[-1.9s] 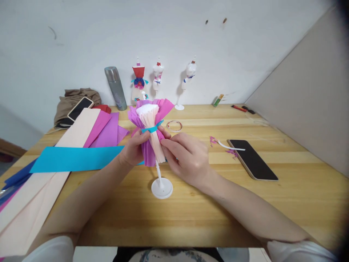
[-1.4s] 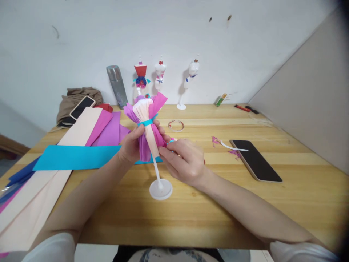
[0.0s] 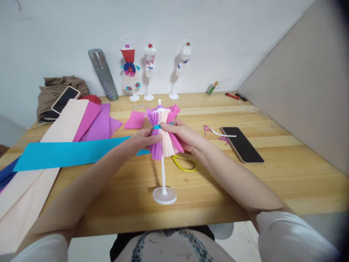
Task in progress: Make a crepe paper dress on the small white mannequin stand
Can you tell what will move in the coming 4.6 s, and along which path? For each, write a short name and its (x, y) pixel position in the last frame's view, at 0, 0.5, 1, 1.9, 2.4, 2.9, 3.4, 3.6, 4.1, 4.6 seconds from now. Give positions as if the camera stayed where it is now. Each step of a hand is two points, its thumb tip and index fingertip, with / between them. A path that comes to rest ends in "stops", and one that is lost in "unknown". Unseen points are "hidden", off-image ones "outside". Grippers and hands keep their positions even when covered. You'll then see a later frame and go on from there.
small white mannequin with pink, purple and cream crepe dress: (162, 138) (161, 143) (160, 142) (164, 133) (168, 131) (168, 130) (167, 130) (168, 131) (166, 132) (165, 132)
left hand: (167, 137)/(167, 137) (168, 142)/(151, 147) (160, 141)/(151, 143) (153, 145)/(155, 156) (165, 148)/(149, 158) (169, 145)/(162, 158) (162, 147)/(155, 161) (160, 147)/(154, 161) (148, 136)/(136, 148) (151, 145)/(151, 143)
right hand: (156, 126)/(158, 129) (155, 135)/(165, 137) unknown

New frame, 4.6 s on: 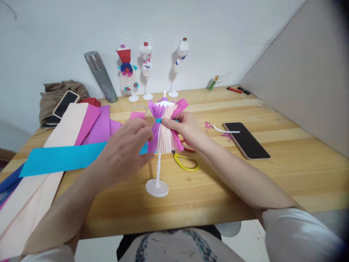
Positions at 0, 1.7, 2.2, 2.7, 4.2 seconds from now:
small white mannequin with pink, purple and cream crepe dress: (164, 132) (161, 132) (151, 136) (148, 135) (145, 132)
left hand: (150, 146)/(150, 144) (163, 133)/(156, 130) (159, 134)/(154, 133) (157, 130)/(151, 132) (151, 123)/(150, 130)

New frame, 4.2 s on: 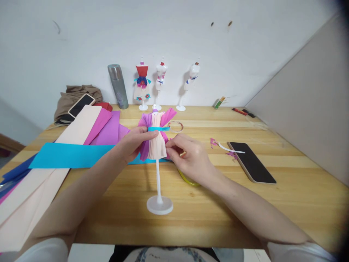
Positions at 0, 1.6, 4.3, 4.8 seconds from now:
small white mannequin with pink, purple and cream crepe dress: (156, 140) (155, 140) (152, 148) (156, 150)
roll of white double-sided tape: hidden hidden (157, 108) (168, 124)
left hand: (164, 133)/(161, 139) (164, 132)/(162, 136) (160, 147)/(162, 147) (157, 122)/(156, 115)
right hand: (170, 147)/(166, 152) (173, 146)/(167, 147) (155, 116)/(156, 113) (175, 134)/(176, 136)

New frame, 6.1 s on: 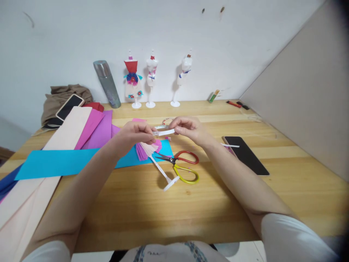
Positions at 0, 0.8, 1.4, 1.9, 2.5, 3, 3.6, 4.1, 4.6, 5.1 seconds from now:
roll of white double-sided tape: (164, 130) (162, 130) (163, 129) (162, 130) (162, 130) (160, 125) (158, 119) (137, 96) (135, 95) (141, 100)
scissors with red and yellow handles: (181, 164) (181, 164) (181, 164) (181, 164) (181, 164) (181, 164) (181, 164) (181, 164) (179, 165) (208, 155)
strip of white tape backing: hidden hidden hidden hidden hidden hidden (178, 114) (176, 109) (161, 118) (162, 121)
left hand: (157, 139)/(152, 140) (160, 143)/(155, 146) (162, 142)/(158, 145) (162, 141)/(158, 144) (160, 140)/(156, 142) unknown
right hand: (171, 130)/(171, 129) (163, 138)/(161, 137) (165, 135)/(165, 141) (169, 135)/(170, 140) (168, 132)/(174, 134) (192, 103)/(193, 113) (182, 113)/(190, 118) (185, 113)/(190, 115) (187, 167)/(174, 158) (201, 165)/(191, 147)

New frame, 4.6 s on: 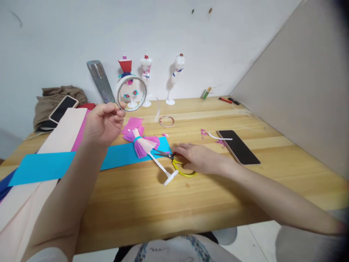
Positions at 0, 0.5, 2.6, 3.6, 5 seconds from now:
roll of white double-sided tape: (131, 93) (138, 98) (145, 98) (152, 111) (167, 124)
scissors with red and yellow handles: (177, 160) (204, 147) (190, 165) stops
strip of white tape backing: (158, 115) (159, 118) (173, 138) hidden hidden
small pink crepe paper scrap: hidden (168, 153) (168, 153) (186, 141) (185, 142)
left hand: (118, 107)/(111, 109) (125, 111)/(119, 112) (130, 111)/(123, 115) (138, 120)/(139, 122) (158, 135)/(155, 137)
right hand: (185, 162)/(172, 154) (199, 158)/(188, 142) (180, 135)/(179, 138) (187, 139)/(194, 142) (181, 105)/(173, 123)

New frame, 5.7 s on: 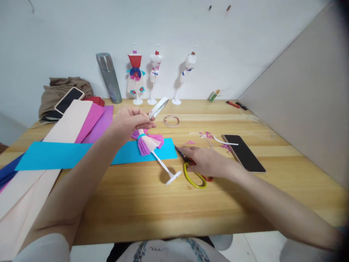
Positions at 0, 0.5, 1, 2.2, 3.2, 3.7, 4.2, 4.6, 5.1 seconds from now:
roll of white double-sided tape: (158, 108) (166, 117) (167, 120) (173, 125) (162, 119) (178, 130) (186, 144) (181, 150) hidden
scissors with red and yellow handles: (194, 167) (195, 168) (205, 162) (194, 153) (192, 163) (193, 167) stops
left hand: (150, 119)/(147, 121) (160, 126)/(154, 128) (162, 130)/(156, 130) (167, 139)/(160, 137) (158, 126)/(150, 125) (160, 134)/(156, 133) (158, 134)/(151, 133) (158, 136)/(152, 137) (152, 135)/(150, 137)

